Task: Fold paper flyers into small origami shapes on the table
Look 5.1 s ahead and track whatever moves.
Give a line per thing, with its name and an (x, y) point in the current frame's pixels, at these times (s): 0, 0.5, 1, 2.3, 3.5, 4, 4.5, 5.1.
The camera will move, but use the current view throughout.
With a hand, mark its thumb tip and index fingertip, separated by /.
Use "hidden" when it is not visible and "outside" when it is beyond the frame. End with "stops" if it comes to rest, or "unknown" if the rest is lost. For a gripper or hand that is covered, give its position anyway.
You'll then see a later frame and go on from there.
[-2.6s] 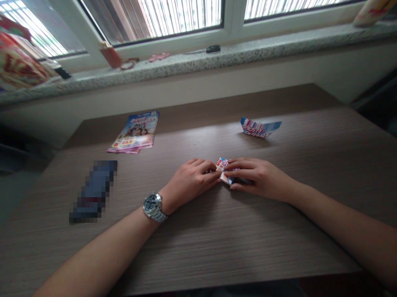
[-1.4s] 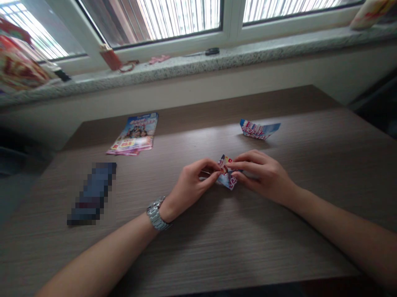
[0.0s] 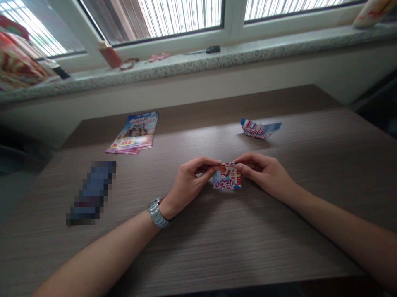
colorful folded flyer with red numbers: (228, 177) (226, 177) (225, 180) (224, 181) (225, 185) (227, 187) (225, 186) (224, 181)
left hand: (218, 170)/(221, 166) (218, 168)/(221, 166) (218, 170)/(221, 167) (221, 172)/(223, 167) (224, 174)/(224, 172) (226, 175)/(227, 174) (224, 174)/(225, 172) (222, 170)/(222, 168)
right hand: (237, 169)/(235, 167) (236, 169)/(236, 171) (235, 171)/(233, 170) (235, 170)/(234, 172) (233, 172)/(234, 178) (231, 174)/(234, 183) (234, 171)/(234, 179) (240, 164)/(237, 174)

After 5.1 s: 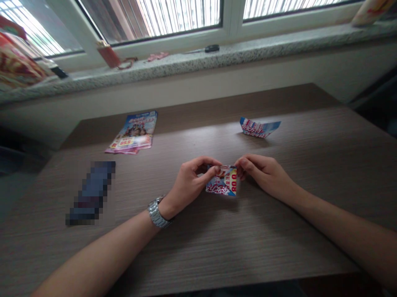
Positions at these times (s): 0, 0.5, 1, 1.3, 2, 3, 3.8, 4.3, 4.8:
colorful folded flyer with red numbers: (223, 181) (223, 180) (225, 186) (225, 177) (229, 186) (234, 170) (233, 170) (233, 172) (230, 179)
left hand: (221, 169)/(221, 167) (220, 170)/(220, 167) (225, 175)/(226, 172) (221, 168)/(219, 165) (227, 173)/(226, 173) (223, 166)/(221, 171) (226, 171)/(225, 170) (224, 170)/(223, 173) (230, 177)/(227, 178)
right hand: (238, 163)/(236, 173) (237, 167)/(234, 174) (230, 173)/(231, 179) (233, 168)/(234, 174) (231, 172)/(232, 177) (240, 158)/(243, 164) (239, 158)/(243, 164) (238, 161)/(241, 166) (233, 167)/(236, 173)

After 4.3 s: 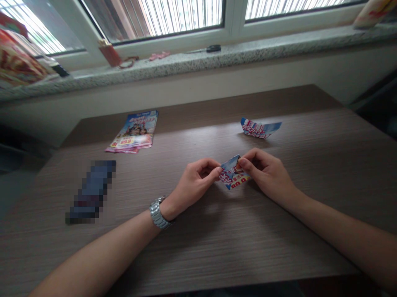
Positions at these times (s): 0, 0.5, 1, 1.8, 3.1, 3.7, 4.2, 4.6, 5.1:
colorful folded flyer with red numbers: (234, 172) (231, 179) (230, 183) (227, 178) (229, 168) (230, 170) (223, 168) (225, 167) (229, 166)
left hand: (225, 170)/(224, 173) (231, 177)/(228, 178) (233, 181)/(229, 180) (230, 175)/(226, 174) (221, 166)/(221, 173) (222, 169)/(223, 173) (219, 165)/(218, 168) (218, 165)/(218, 169) (213, 170)/(222, 160)
right hand: (239, 161)/(242, 167) (234, 167)/(237, 173) (232, 171)/(235, 176) (231, 173)/(233, 179) (236, 166)/(237, 171) (234, 169)/(234, 174) (238, 165)/(237, 173) (239, 163)/(239, 172) (242, 158)/(242, 169)

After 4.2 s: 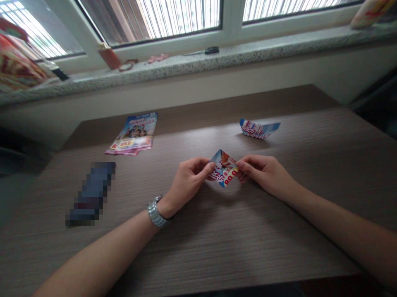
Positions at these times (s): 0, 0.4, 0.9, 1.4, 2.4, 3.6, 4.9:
left hand: (218, 165)/(217, 169) (217, 165)/(218, 170) (213, 170)/(221, 160) (213, 169)/(219, 165) (220, 170)/(220, 166) (216, 170)/(225, 165) (229, 180)/(220, 166)
right hand: (237, 165)/(236, 173) (238, 163)/(238, 173) (241, 159)/(242, 170) (241, 158)/(241, 174) (238, 167)/(232, 163) (241, 167)/(234, 163) (232, 168)/(232, 167)

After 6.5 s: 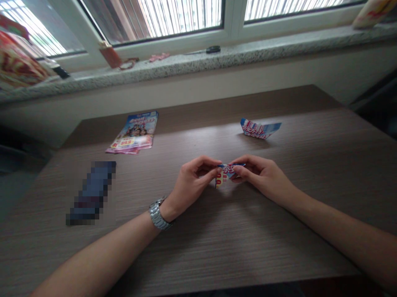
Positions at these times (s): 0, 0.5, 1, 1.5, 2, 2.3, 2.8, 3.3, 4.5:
left hand: (224, 171)/(221, 167) (220, 170)/(220, 166) (220, 169)/(219, 165) (219, 169)/(217, 164) (218, 168)/(217, 164) (216, 168)/(217, 165) (217, 171)/(220, 167) (219, 168)/(218, 164) (222, 172)/(223, 168)
right hand: (233, 170)/(231, 169) (236, 166)/(233, 168) (237, 166)/(234, 171) (238, 163)/(236, 168) (239, 161)/(235, 167) (239, 163)/(238, 167) (238, 162)/(238, 166) (238, 162)/(240, 169) (232, 173)/(232, 180)

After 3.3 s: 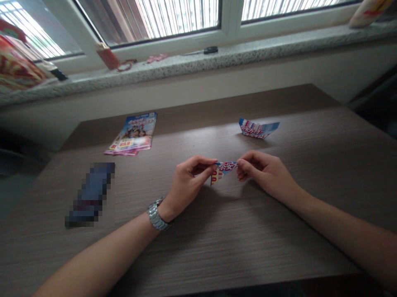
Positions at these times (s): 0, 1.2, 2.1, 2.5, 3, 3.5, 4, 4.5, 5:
right hand: (237, 162)/(239, 169) (231, 173)/(231, 179) (231, 171)/(233, 181) (235, 169)/(233, 181) (231, 170)/(231, 181) (230, 171)/(234, 182) (226, 176)/(231, 185) (228, 175)/(235, 184) (226, 177)/(232, 189)

